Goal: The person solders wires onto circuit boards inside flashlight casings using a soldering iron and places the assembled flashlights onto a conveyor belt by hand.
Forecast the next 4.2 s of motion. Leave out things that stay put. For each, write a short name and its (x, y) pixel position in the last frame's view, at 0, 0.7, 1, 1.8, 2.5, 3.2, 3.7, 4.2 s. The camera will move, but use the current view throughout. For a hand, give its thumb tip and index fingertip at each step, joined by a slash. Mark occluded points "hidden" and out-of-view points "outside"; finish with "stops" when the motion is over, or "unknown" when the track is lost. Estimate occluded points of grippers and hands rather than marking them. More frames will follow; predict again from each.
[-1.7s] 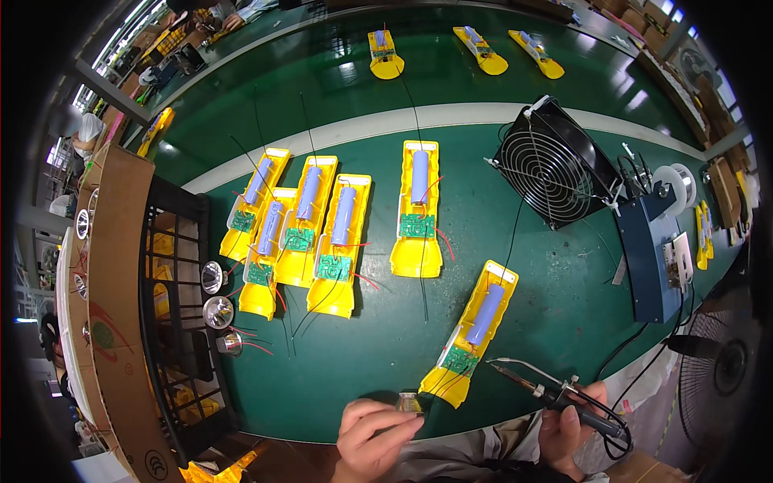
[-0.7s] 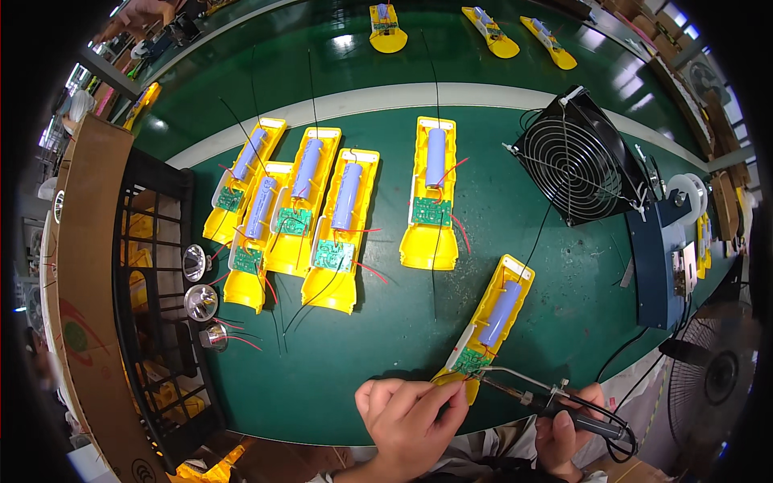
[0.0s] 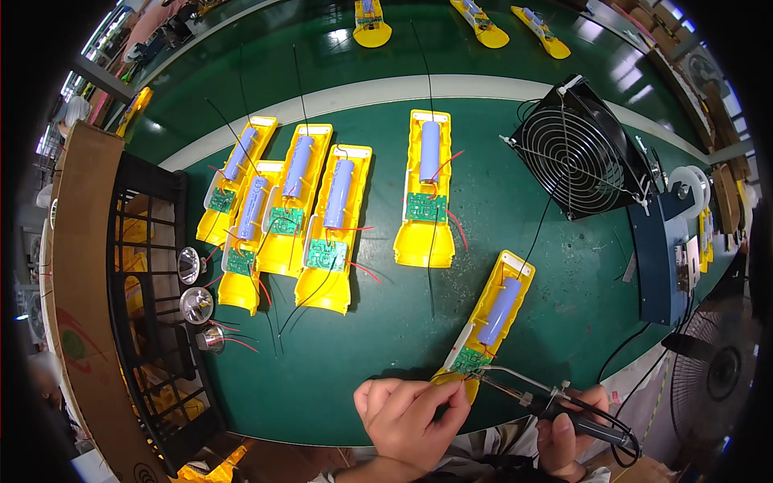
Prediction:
soldering iron: (562, 413) (560, 418) (562, 418) (568, 414) (596, 385) (574, 327) hidden hidden
yellow flashlight casing: (488, 326) (486, 325) (487, 325) (486, 325) (483, 330) (223, 85) (276, 22) (229, 58)
yellow flashlight casing: (370, 22) (370, 22) (370, 22) (370, 22) (370, 22) (370, 22) (370, 22) (317, 18)
silver reflector with wires: hidden hidden hidden hidden (439, 423) hidden hidden (205, 103)
left hand: (457, 387)/(459, 389) (456, 387)/(457, 388) (453, 389)/(454, 389) (455, 388)/(458, 387) (460, 390)/(439, 373) (251, 137)/(212, 145) (288, 38)/(269, 35) (349, 47)/(331, 42)
right hand: (561, 416)/(573, 401) (548, 429)/(569, 409) (567, 421)/(573, 406) (579, 421)/(584, 408) (614, 388)/(608, 376) (588, 348)/(586, 345) (598, 353)/(594, 349) (587, 329)/(586, 328)

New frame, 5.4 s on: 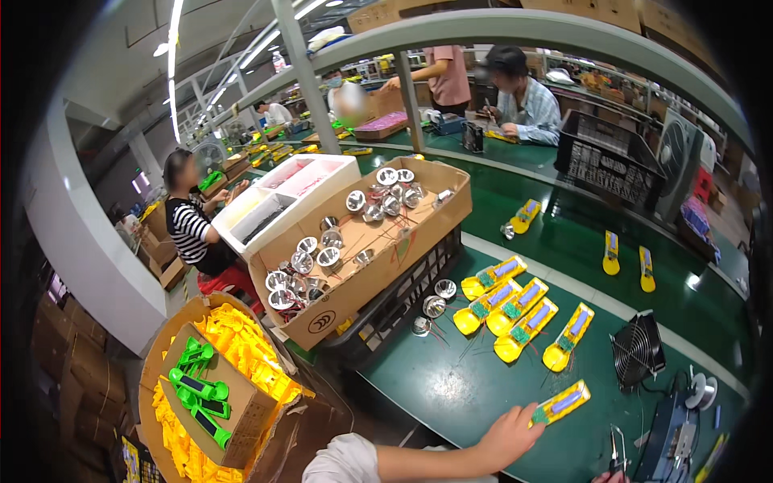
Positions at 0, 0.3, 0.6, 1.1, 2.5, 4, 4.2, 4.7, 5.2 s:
soldering iron: (616, 456) (617, 465) (614, 474) (611, 477) (565, 477) stops
left hand: (533, 434)/(535, 425) (534, 430)/(531, 414) (422, 337)/(423, 333) (434, 332)/(436, 331) (524, 427)/(523, 423) unknown
right hand: (619, 468)/(618, 472) (622, 474)/(620, 473) (619, 476)/(617, 476) (616, 476)/(618, 474) (563, 474)/(571, 479) (564, 470)/(571, 476) unknown

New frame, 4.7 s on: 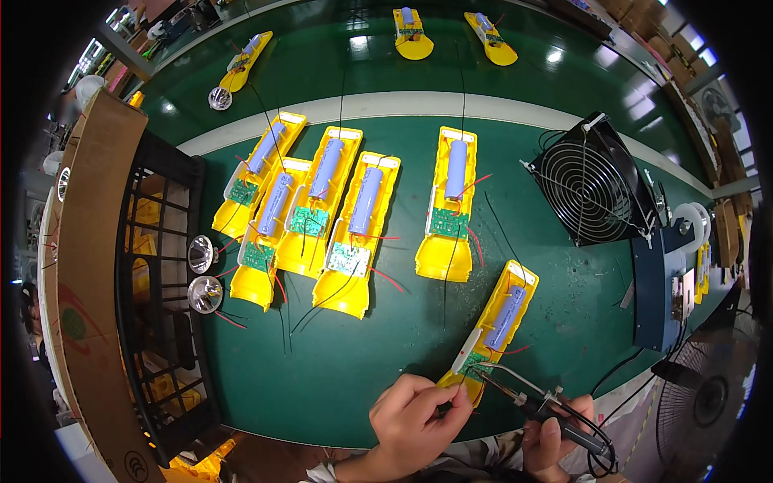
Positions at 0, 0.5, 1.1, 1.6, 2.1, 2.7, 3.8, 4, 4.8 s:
soldering iron: (547, 413) (550, 413) (549, 413) (555, 416) (561, 421) (561, 424) (566, 433) (566, 431) (557, 434)
yellow flashlight casing: (492, 332) (492, 332) (492, 332) (492, 332) (478, 346) (476, 356) stops
right hand: (548, 419)/(559, 406) (554, 420)/(565, 408) (550, 421)/(565, 408) (565, 424)/(571, 408) (570, 429)/(573, 415) (564, 429)/(567, 414) (573, 437)/(575, 422) (572, 437)/(576, 421) (556, 436)/(565, 421)

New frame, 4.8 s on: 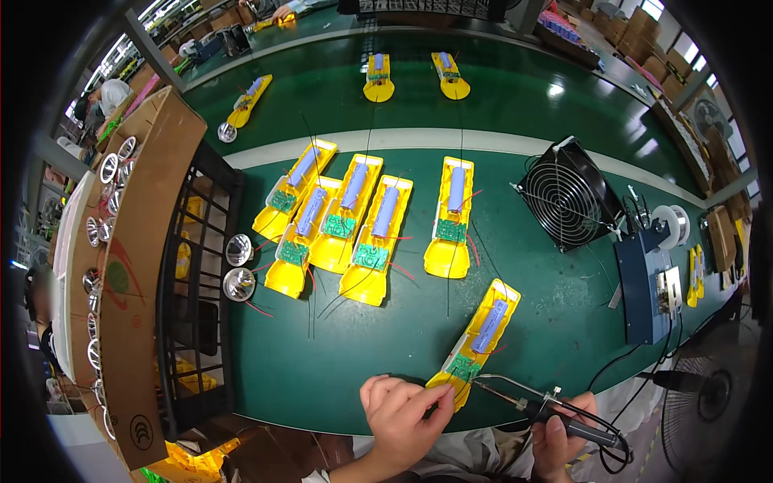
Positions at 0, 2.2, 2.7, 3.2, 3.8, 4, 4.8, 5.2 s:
soldering iron: (556, 418) (545, 412) (546, 413) (548, 409) (556, 415) (565, 412) (572, 350) (561, 302)
yellow flashlight casing: (477, 343) (477, 343) (477, 343) (477, 343) (477, 343) (477, 341) (268, 82) (275, 89)
yellow flashlight casing: (378, 77) (378, 77) (378, 77) (378, 77) (378, 77) (378, 77) (378, 77) (337, 69)
silver reflector with wires: hidden hidden hidden hidden hidden hidden (270, 156) (260, 127)
left hand: (443, 393)/(442, 392) (446, 397)/(445, 394) (447, 398)/(445, 395) (444, 397)/(446, 395) (445, 399)/(445, 396) (452, 399)/(438, 382) (281, 102)/(254, 114) (340, 82)/(313, 74)
right hand: (554, 417)/(563, 407) (550, 411)/(558, 406) (556, 411)/(560, 406) (558, 402)/(558, 401) (569, 411)/(569, 406) (581, 411)/(577, 402) (575, 363)/(582, 355) (601, 328)/(596, 333)

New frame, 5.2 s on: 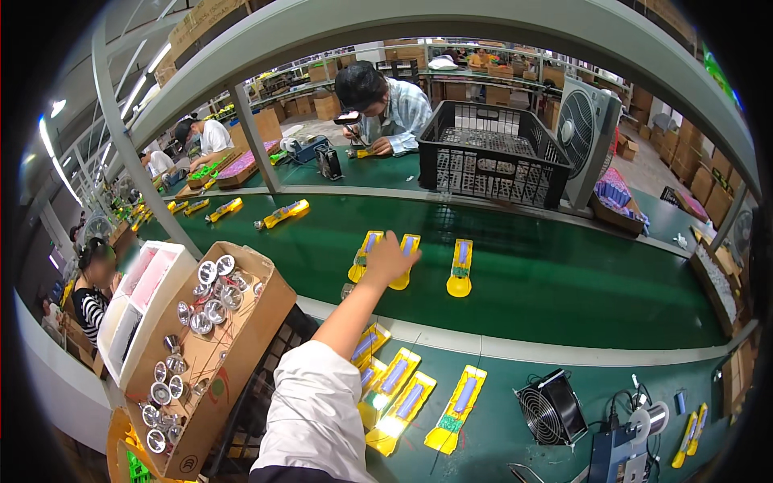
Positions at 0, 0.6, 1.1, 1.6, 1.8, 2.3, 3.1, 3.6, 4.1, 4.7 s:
soldering iron: (524, 475) outside outside outside outside outside outside outside outside outside
yellow flashlight casing: (406, 258) (465, 404) outside outside outside outside outside outside outside outside
silver reflector with wires: (296, 404) (296, 404) (296, 404) (296, 404) (296, 401) (296, 399) (352, 475) hidden hidden hidden
left hand: (409, 256)/(388, 240) (448, 438)/(436, 422) outside (324, 437)/(321, 432) (298, 417)/(297, 414) (299, 417)/(301, 411) (355, 476)/(353, 475) outside outside outside

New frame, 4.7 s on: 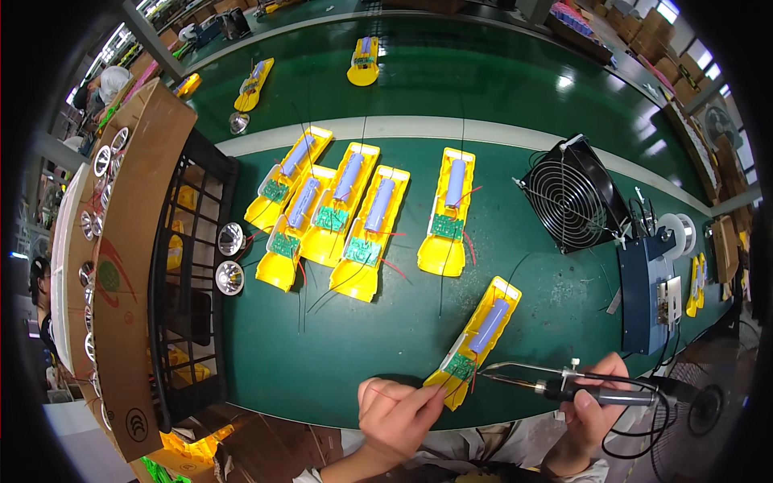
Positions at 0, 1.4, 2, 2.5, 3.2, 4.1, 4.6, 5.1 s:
soldering iron: (572, 390) (550, 341) (555, 332) (548, 337) (545, 336) (543, 339) (544, 340) (584, 358)
right hand: (582, 392)/(589, 378) (550, 346)/(559, 330) (562, 328)/(569, 316) (552, 335)/(559, 321) (548, 334)/(556, 319) (547, 339)/(555, 325) (549, 340)/(559, 325) (594, 360)/(600, 341)

